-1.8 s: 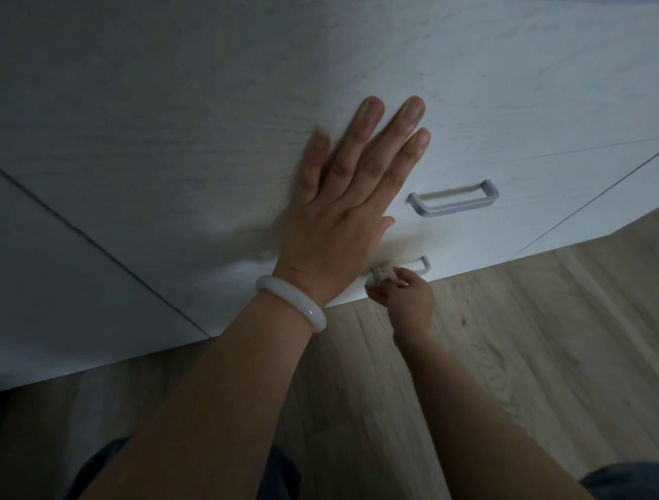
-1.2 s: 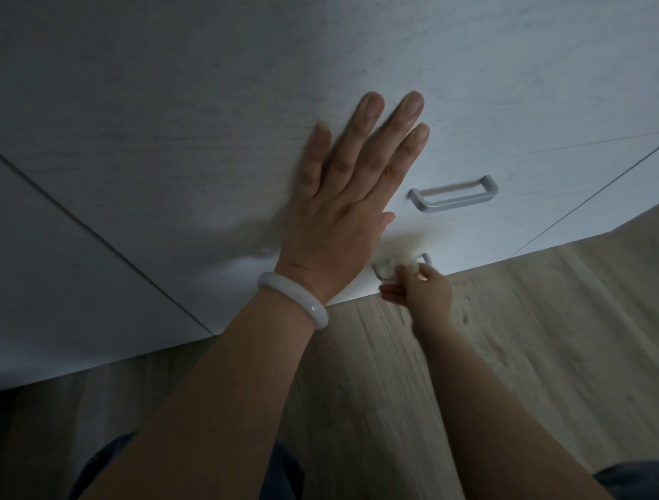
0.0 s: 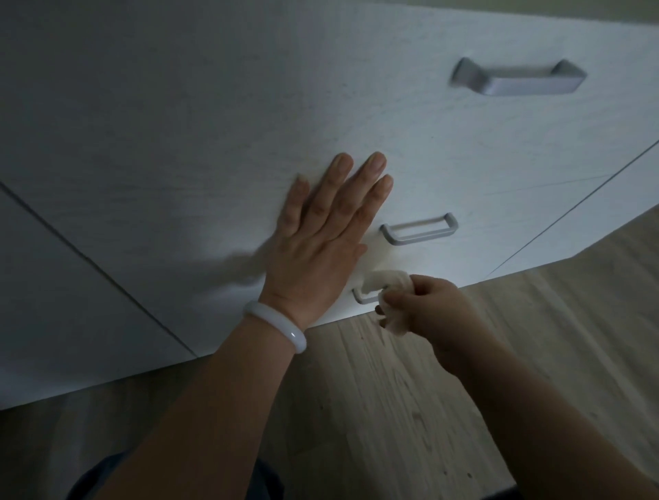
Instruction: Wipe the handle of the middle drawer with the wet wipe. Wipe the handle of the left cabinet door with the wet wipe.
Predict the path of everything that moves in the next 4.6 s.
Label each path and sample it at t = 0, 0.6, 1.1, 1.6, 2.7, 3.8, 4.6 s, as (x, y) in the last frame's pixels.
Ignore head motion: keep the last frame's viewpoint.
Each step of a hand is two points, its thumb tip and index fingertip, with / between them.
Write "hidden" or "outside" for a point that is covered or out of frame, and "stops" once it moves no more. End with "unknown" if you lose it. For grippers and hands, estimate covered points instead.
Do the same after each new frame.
white wet wipe: (391, 295) (390, 274) (376, 353) hidden hidden hidden hidden
left hand: (358, 231)/(380, 167) (351, 247)/(371, 178) (340, 332)/(298, 292) unknown
right hand: (385, 296)/(384, 292) (395, 261)/(385, 258) (399, 343)/(380, 345) unknown

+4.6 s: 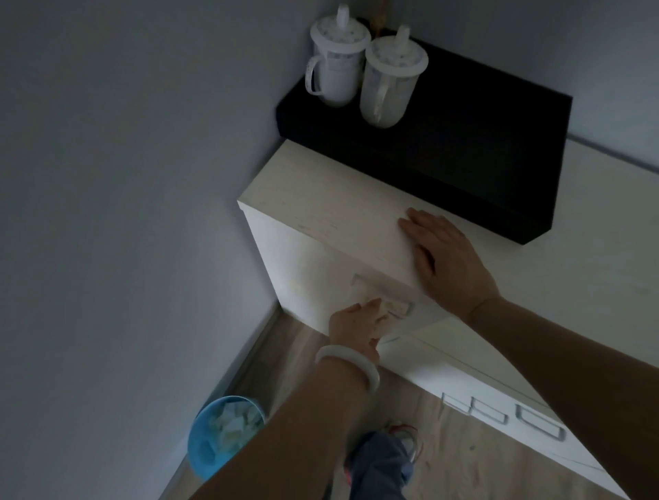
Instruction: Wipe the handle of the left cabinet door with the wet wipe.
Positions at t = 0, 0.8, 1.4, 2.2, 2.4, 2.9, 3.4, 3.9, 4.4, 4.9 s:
white wet wipe: (381, 312) (402, 321) (405, 317) (355, 296) (362, 294) (372, 298) (361, 288) (374, 292) (409, 313) (401, 313)
left hand: (381, 301)/(382, 306) (405, 318)/(400, 319) (415, 312)/(406, 314) (349, 275)/(355, 290) (357, 272)/(355, 279) (371, 285)/(369, 296) (360, 279)/(357, 289) (359, 282)/(359, 290) (397, 301)/(406, 322) (392, 302)/(380, 302)

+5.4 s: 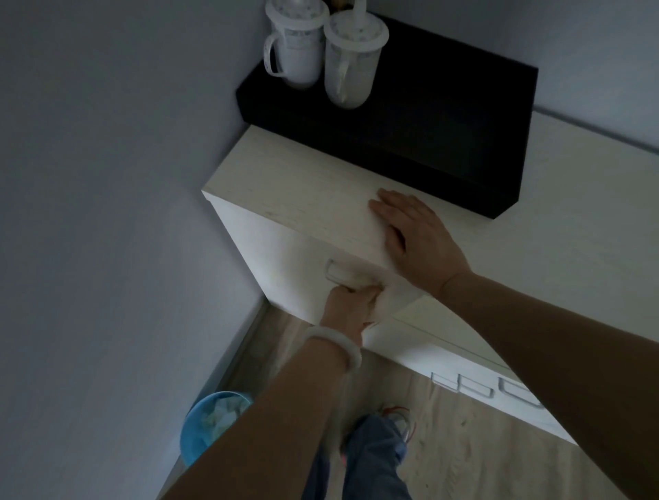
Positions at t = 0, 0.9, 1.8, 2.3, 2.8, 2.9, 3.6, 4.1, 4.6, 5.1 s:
white wet wipe: (371, 300) (349, 280) (340, 284) (316, 262) (335, 293) (349, 304) (356, 297) (380, 309) (366, 315) (381, 307)
left hand: (382, 290)/(380, 297) (359, 280)/(352, 293) (340, 269)/(329, 291) (326, 262)/(317, 257) (335, 286)/(329, 280) (346, 292)/(340, 289) (359, 287)/(351, 288) (381, 292)/(369, 289) (362, 295)/(366, 294) (380, 296)/(391, 292)

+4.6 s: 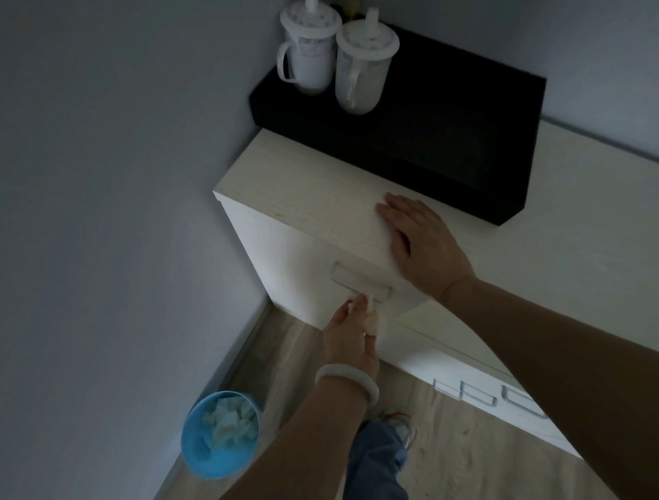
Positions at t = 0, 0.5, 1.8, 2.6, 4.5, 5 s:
white wet wipe: (371, 318) (386, 310) (335, 291) (363, 297) (338, 284) (372, 298)
left hand: (367, 297)/(371, 297) (385, 299)/(396, 295) (348, 283)/(340, 279) (368, 299)/(374, 299) (347, 289)/(348, 286) (369, 302)/(369, 299)

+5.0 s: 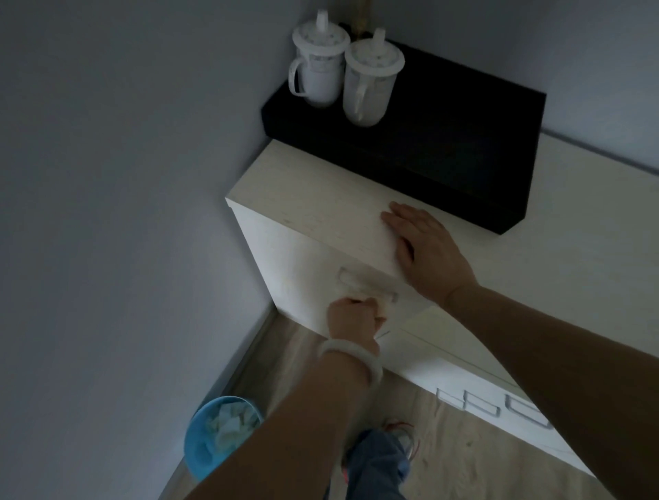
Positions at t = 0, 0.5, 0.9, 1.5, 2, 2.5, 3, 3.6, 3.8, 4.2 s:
white wet wipe: (375, 302) (385, 309) (376, 306) (351, 294) (351, 294) (357, 297) (348, 295) (341, 292) (388, 312) (376, 324)
left hand: (372, 306)/(372, 303) (382, 313)/(377, 304) (386, 311)/(385, 302) (348, 285)/(349, 282) (351, 283)/(346, 280) (367, 289)/(362, 287) (353, 283)/(340, 275) (345, 283)/(337, 282) (387, 307)/(389, 307) (370, 318)/(372, 312)

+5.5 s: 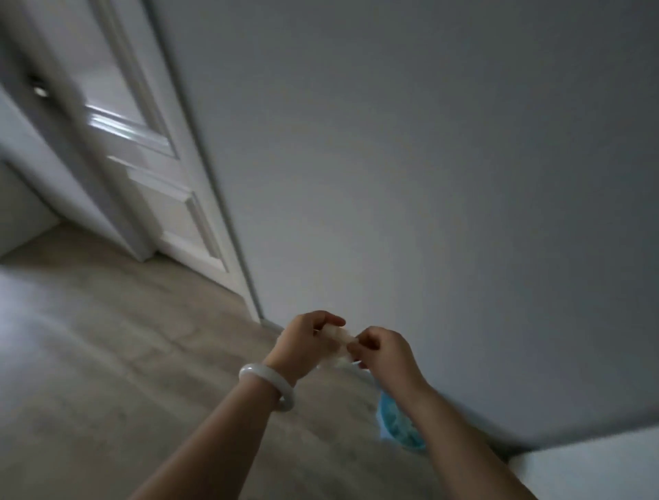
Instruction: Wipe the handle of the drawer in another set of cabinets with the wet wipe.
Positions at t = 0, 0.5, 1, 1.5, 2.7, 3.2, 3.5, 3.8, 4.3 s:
white wet wipe: (337, 345) (67, 311) outside outside outside outside outside outside outside
left hand: (334, 346)/(345, 327) (46, 318)/(44, 316) outside outside outside outside outside outside outside
right hand: (348, 346)/(351, 354) (92, 304)/(92, 301) outside outside outside outside outside outside outside

